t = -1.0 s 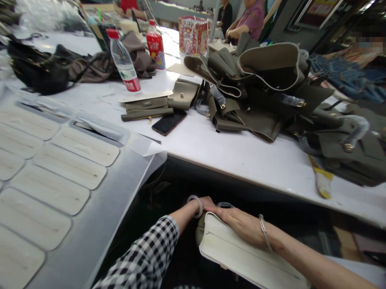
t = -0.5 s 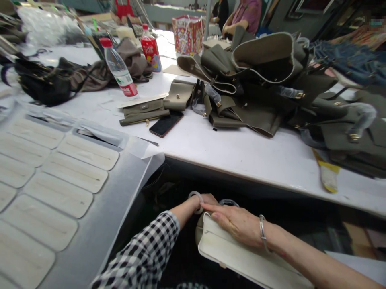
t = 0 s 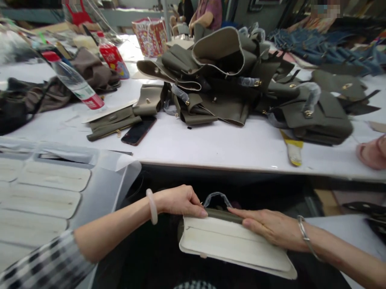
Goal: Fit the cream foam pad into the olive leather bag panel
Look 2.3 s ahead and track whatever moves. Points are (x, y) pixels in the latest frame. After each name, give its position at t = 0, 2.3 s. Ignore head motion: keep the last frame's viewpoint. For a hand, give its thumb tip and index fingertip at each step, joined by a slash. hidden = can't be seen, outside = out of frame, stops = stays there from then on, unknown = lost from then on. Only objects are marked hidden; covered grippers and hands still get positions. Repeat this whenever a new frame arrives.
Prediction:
cream foam pad: (235, 245) (205, 228)
olive leather bag panel: (223, 216) (209, 211)
left hand: (207, 217)/(203, 217) (262, 252)/(260, 250)
right hand: (241, 221)/(229, 209) (271, 248)/(255, 237)

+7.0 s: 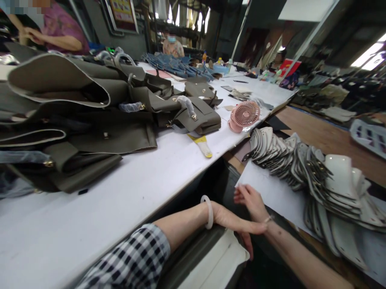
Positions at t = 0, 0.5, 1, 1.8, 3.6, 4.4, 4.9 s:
cream foam pad: (217, 263) (207, 282) (205, 280) (209, 277) (206, 278) (211, 279) (203, 287)
olive leather bag panel: (192, 257) (182, 267) (182, 265) (187, 261) outside outside outside
yellow curved scraper: (202, 144) (205, 146) (268, 280) (254, 277) (251, 253) (250, 240) (249, 232)
left hand: (267, 227)/(250, 263) (259, 269)/(251, 257) (248, 263)/(252, 249) (249, 259)/(253, 236) (230, 231)/(234, 229) (226, 231)/(228, 229) (225, 230)/(223, 235)
right hand: (236, 180)/(235, 190) (211, 157)/(208, 153) (268, 278)/(271, 285) (252, 269)/(258, 286) (240, 240)/(226, 236) unknown

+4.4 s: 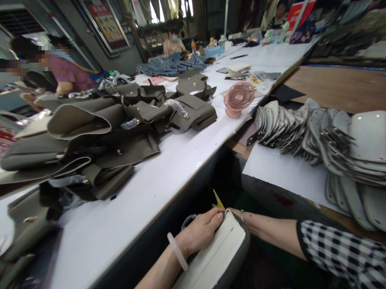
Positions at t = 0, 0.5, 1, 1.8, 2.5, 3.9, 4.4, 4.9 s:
cream foam pad: (216, 253) (211, 259) (217, 251) (219, 251) (221, 256) (209, 258) (215, 250) (219, 243)
olive leather bag panel: (235, 261) (233, 265) (234, 260) (235, 262) (230, 271) (215, 283) outside outside
yellow curved scraper: (249, 219) (247, 212) (236, 204) (238, 209) (244, 218) hidden (177, 268) (170, 275)
left hand: (224, 213)/(231, 212) (224, 213)/(228, 217) (222, 214)/(215, 193) (223, 212)/(229, 211) (226, 216)/(229, 207) (155, 247)/(162, 233) unknown

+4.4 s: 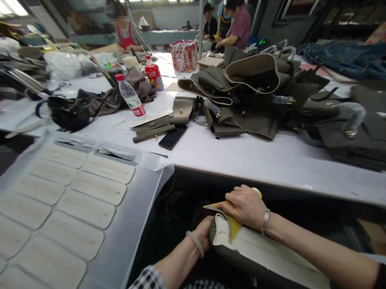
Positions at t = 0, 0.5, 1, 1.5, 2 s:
cream foam pad: (264, 250) (262, 250) (255, 246) (259, 250) (268, 260)
olive leather bag panel: (253, 267) (245, 266) (239, 258) (241, 260) (246, 268)
yellow curved scraper: (232, 220) (229, 217) (229, 217) (230, 218) (235, 233)
right hand: (218, 203)/(232, 207) (207, 207)/(222, 204) (205, 209)/(219, 203) (207, 209)/(220, 205) (215, 217)/(229, 219)

